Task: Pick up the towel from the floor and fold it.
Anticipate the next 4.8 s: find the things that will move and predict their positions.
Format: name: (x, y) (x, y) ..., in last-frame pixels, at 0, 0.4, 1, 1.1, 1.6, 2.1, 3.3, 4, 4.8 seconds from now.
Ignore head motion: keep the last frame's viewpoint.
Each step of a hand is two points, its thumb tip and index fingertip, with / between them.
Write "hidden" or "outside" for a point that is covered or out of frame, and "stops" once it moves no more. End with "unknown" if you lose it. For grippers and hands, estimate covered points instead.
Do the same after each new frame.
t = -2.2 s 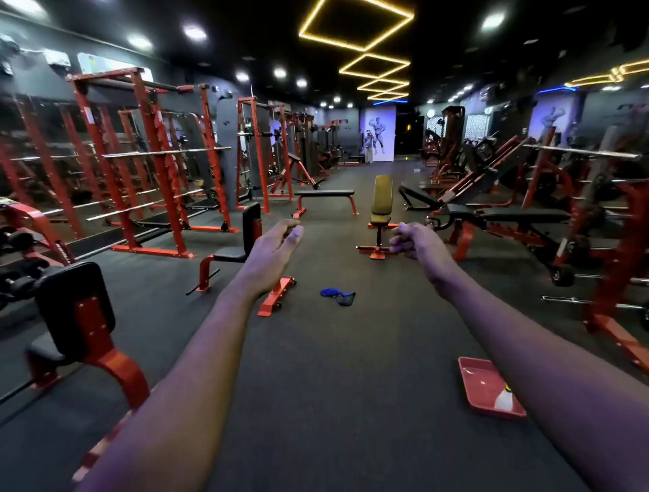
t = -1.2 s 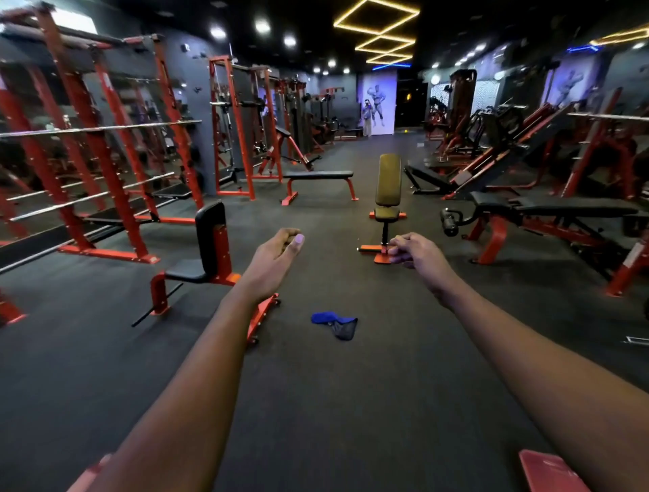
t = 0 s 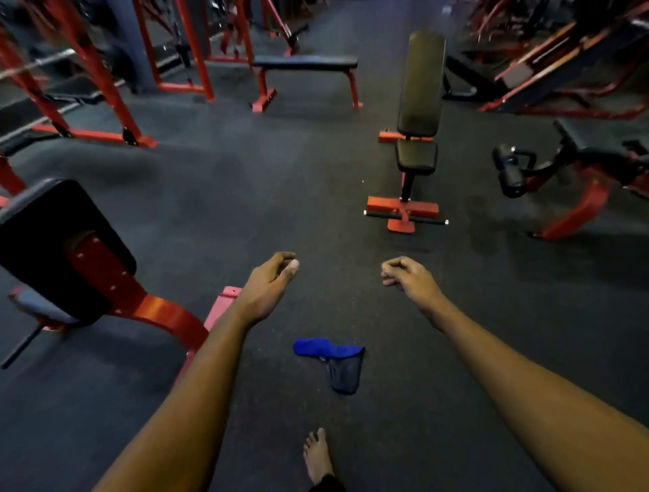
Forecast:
blue and grey towel: (336, 358) (336, 358) (336, 358) (334, 358) (333, 310) (331, 233) (315, 145) (318, 166) (330, 153)
left hand: (295, 259)/(296, 254) (304, 272)/(304, 276) (322, 364)/(320, 359) (322, 364)/(321, 353) (309, 309)/(311, 306) (280, 218)/(284, 220) (295, 57)/(289, 76) (301, 73)/(304, 79) (305, 56)/(301, 65)
right hand: (384, 267)/(384, 271) (357, 289)/(359, 288) (355, 361)/(353, 361) (355, 363)/(354, 359) (356, 305)/(356, 302) (368, 203)/(373, 209) (344, 84)/(331, 78) (324, 92)/(344, 101) (336, 103)/(344, 107)

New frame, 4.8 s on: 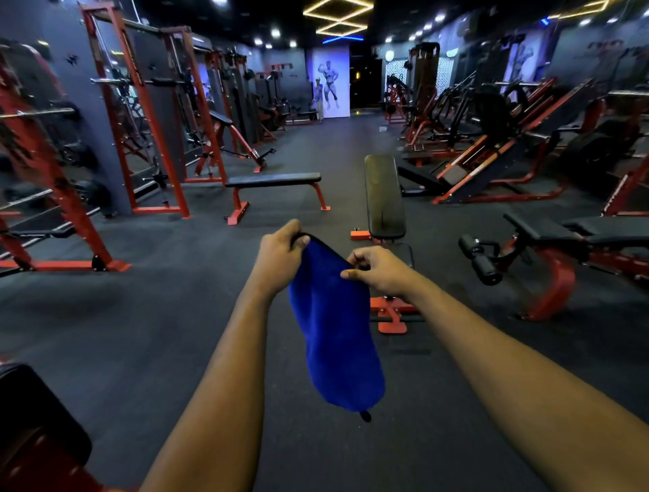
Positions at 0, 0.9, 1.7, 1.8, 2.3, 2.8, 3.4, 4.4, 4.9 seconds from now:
blue and grey towel: (337, 323) (344, 316) (337, 324) (329, 320) (333, 322) (337, 305) (319, 299) (345, 308) (381, 297)
left hand: (303, 238)/(300, 246) (319, 252)/(333, 255) (321, 262)/(333, 257) (303, 257)/(316, 251) (288, 281)/(296, 278) (287, 285)/(289, 273) (293, 218)/(296, 224) (281, 257)/(270, 266) (357, 268)/(376, 258)
right hand: (339, 275)/(346, 275) (350, 262)/(347, 254) (349, 285)/(345, 273) (359, 299)/(356, 290) (379, 272)/(378, 265) (358, 253)/(359, 249) (357, 304)/(356, 297) (397, 246)/(398, 257) (380, 262)/(382, 256)

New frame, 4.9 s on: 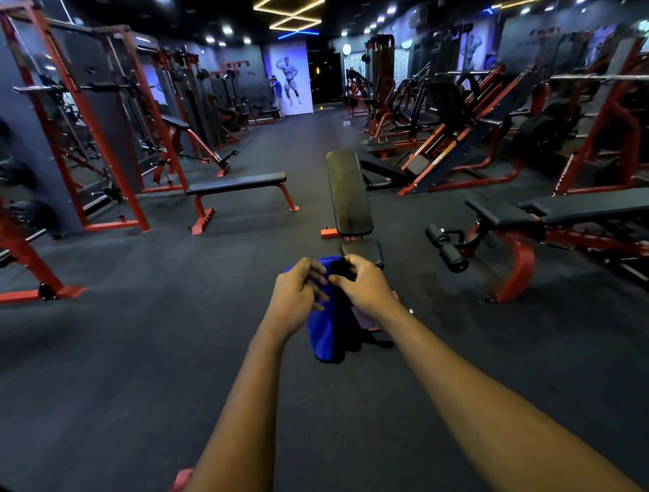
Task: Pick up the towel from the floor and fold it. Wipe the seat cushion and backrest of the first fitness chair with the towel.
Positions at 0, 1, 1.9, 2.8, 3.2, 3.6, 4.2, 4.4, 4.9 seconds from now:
blue and grey towel: (333, 317) (417, 230) (397, 211) (376, 252) stops
left hand: (303, 288)/(322, 275) (383, 212)/(381, 212) (375, 213)/(376, 213) (353, 265)/(350, 262) (350, 267)/(350, 265) stops
right hand: (330, 278)/(332, 271) (417, 213)/(415, 207) (394, 205)/(391, 205) (380, 260)/(370, 260) (379, 258)/(367, 259) (380, 265)/(370, 263) (377, 264)/(365, 262) (376, 259)/(363, 259) (382, 259)/(369, 259)

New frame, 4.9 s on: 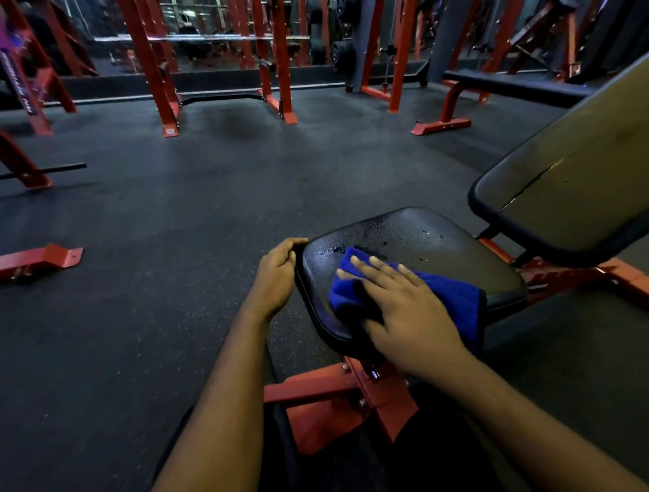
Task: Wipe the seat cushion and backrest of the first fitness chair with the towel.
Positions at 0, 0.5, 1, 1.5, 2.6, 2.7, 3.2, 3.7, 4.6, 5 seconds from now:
blue and grey towel: (408, 300) (445, 286) (395, 306) (436, 289) (471, 279) (477, 277) (490, 285) (484, 279) (475, 258) (468, 250)
left hand: (291, 257)/(309, 244) (289, 255)/(307, 241) (296, 257)/(313, 242) (294, 254)/(311, 241) (297, 241)/(311, 238) (298, 239)/(311, 239) (298, 233)/(313, 241) (300, 234)/(311, 239) (291, 236)/(307, 241) (289, 235)/(308, 240)
right hand: (359, 320)/(339, 275) (386, 268)/(394, 237) (342, 312)/(339, 272) (374, 263)/(385, 231) (417, 252)/(420, 228) (423, 244)/(428, 223) (443, 256)/(452, 233) (457, 238)/(465, 222) (460, 221)/(471, 219) (450, 213)/(458, 211)

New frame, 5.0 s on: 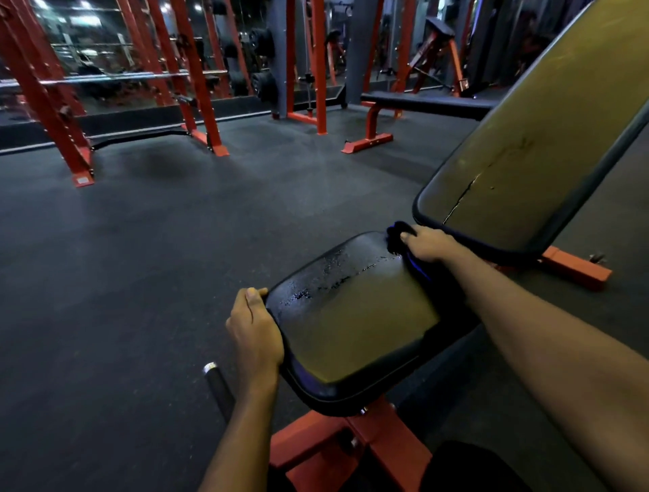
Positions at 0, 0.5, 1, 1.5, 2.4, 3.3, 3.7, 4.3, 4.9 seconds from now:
blue and grey towel: (424, 266) (398, 254) (390, 246) (381, 245) (330, 285) (312, 293) (338, 334) (339, 292) (346, 273)
left hand: (245, 291)/(267, 290) (246, 291)/(266, 293) (243, 294)/(263, 293) (250, 295)/(270, 293) (195, 309)/(221, 311) (200, 300)/(223, 304) (222, 305)/(243, 314) (243, 283)/(257, 292) (256, 276)/(265, 283)
right hand: (401, 233)/(407, 229) (369, 225)/(374, 222) (350, 234)/(353, 225) (339, 246)/(347, 228) (267, 301)/(263, 278) (252, 299)/(259, 272) (278, 342)/(286, 292) (291, 293)/(296, 260) (295, 281)/(314, 247)

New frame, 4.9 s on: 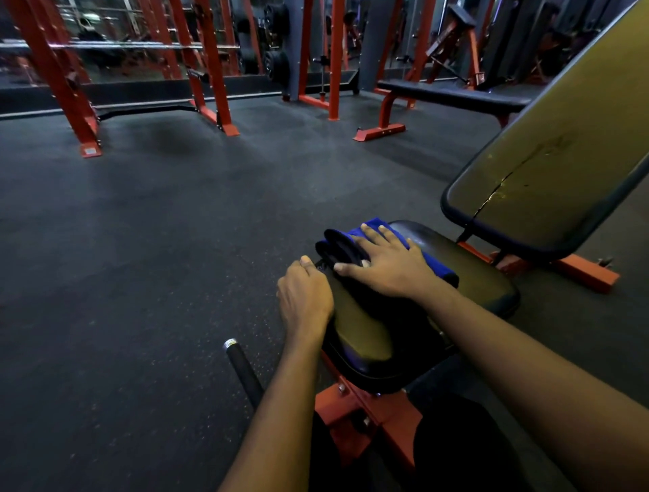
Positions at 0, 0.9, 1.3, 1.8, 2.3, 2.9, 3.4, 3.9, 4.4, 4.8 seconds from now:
blue and grey towel: (385, 260) (426, 238) (371, 254) (404, 296) (390, 305) (394, 296) (378, 317) (409, 307) (417, 269) (393, 250)
left hand: (301, 256)/(304, 265) (294, 256)/(303, 270) (273, 263)/(283, 276) (266, 254)/(281, 263) (265, 244)/(285, 250) (313, 255)/(323, 263) (271, 261)/(289, 268) (276, 266)/(294, 274) (291, 252)/(300, 265) (287, 245)/(299, 261)
right hand: (337, 264)/(352, 233) (407, 224)/(401, 215) (325, 259)/(325, 237) (364, 311)/(352, 272) (428, 306)/(411, 276) (410, 245)/(428, 221) (335, 310)/(329, 268) (375, 293)/(370, 257) (391, 255)/(390, 231) (358, 236)/(353, 230)

